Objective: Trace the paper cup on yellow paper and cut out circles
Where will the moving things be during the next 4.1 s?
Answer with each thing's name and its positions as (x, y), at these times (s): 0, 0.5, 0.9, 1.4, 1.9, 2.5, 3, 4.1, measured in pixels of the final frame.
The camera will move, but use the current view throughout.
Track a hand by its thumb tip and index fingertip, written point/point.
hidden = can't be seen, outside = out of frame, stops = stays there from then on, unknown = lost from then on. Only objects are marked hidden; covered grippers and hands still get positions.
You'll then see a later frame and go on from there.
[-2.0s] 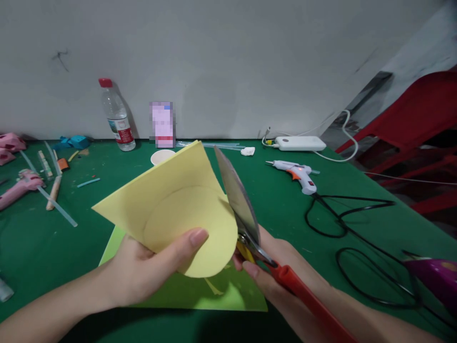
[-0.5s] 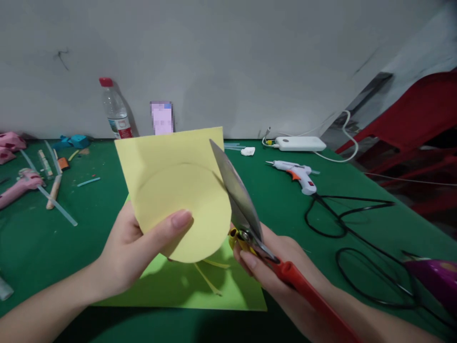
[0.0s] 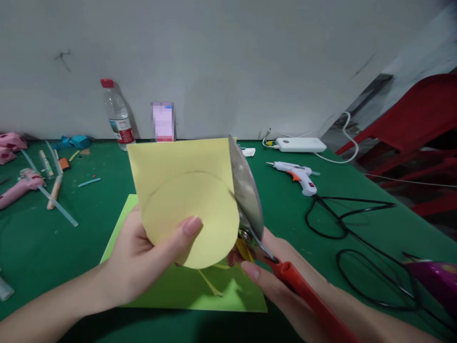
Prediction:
left hand: (201, 224)/(203, 244) (200, 223)/(204, 240) (202, 219)/(202, 244) (200, 221)/(192, 255) (201, 221)/(194, 255) (195, 221)/(209, 214) (191, 221)/(186, 249) (198, 224)/(210, 227)

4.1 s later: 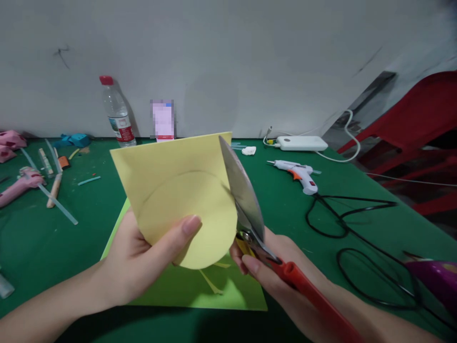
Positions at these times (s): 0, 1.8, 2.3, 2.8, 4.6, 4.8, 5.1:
yellow paper with traced circle: (185, 203) (195, 209) (195, 208) (195, 205) (198, 200) stops
left hand: (198, 222)/(209, 225) (197, 225)/(194, 265) (199, 224)/(180, 266) (199, 221)/(177, 256) (195, 213)/(160, 254) (195, 212)/(159, 250) (194, 210)/(155, 247)

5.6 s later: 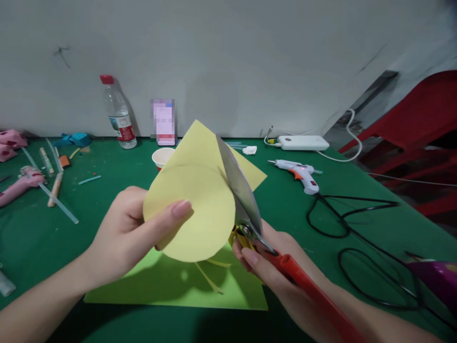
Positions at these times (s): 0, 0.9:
yellow paper with traced circle: (194, 195) (194, 167)
left hand: (191, 206)/(155, 248) (199, 204)/(200, 232)

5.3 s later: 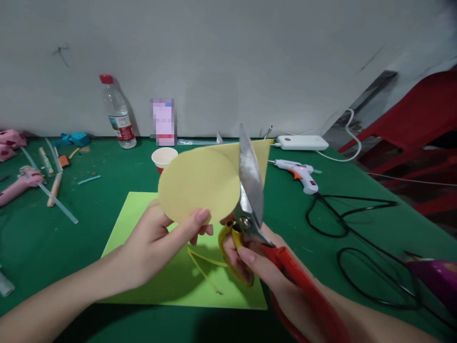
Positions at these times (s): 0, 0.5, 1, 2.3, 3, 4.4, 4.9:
yellow paper with traced circle: (202, 184) (201, 194) (202, 195) (201, 191) (202, 190) (196, 190) (198, 196)
left hand: (205, 215)/(205, 242) (201, 224)/(191, 257) (208, 224)/(194, 260) (201, 221)/(185, 257) (200, 220)/(182, 255) (194, 219)/(180, 254) (198, 224)/(184, 260)

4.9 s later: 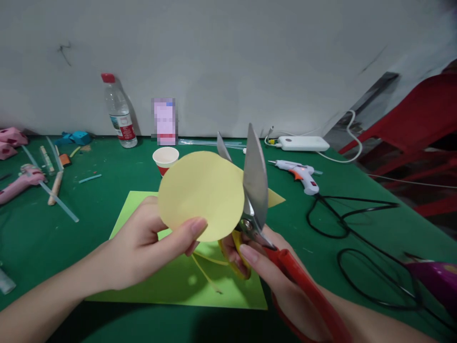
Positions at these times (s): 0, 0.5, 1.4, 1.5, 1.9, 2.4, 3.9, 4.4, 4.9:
yellow paper with traced circle: (201, 195) (203, 196) (200, 194) (199, 194) (201, 192) (199, 205) (197, 203) (201, 209) (203, 212)
scissors with red and yellow handles: (250, 227) (252, 229) (252, 233) (252, 233) (252, 234) (249, 236) (247, 237) (248, 234) (251, 234)
left hand: (201, 224)/(187, 260) (203, 224)/(187, 260) (198, 225)/(179, 257) (197, 225)/(178, 257) (203, 216)/(202, 242) (204, 232)/(193, 257) (203, 228)/(186, 255) (214, 232)/(206, 257) (218, 237)/(211, 248)
right hand: (232, 244)/(231, 252) (233, 241)/(235, 262) (234, 244)/(249, 276) (235, 244)/(249, 275) (233, 245)/(239, 269) (233, 260)/(231, 267) (236, 268)/(225, 266) (232, 257)/(233, 267) (231, 250)/(227, 261)

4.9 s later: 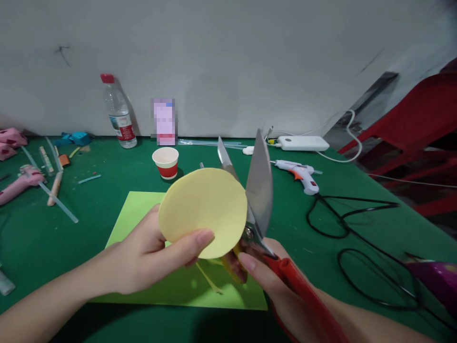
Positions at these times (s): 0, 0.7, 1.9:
yellow paper with traced circle: (203, 212) (199, 210) (237, 226)
scissors with red and yellow handles: (251, 234) (252, 234) (278, 180)
left hand: (218, 238)/(211, 249) (205, 235)/(190, 251) (222, 238)/(215, 243)
right hand: (231, 251)/(227, 262) (236, 249)/(248, 269) (246, 205)/(247, 195)

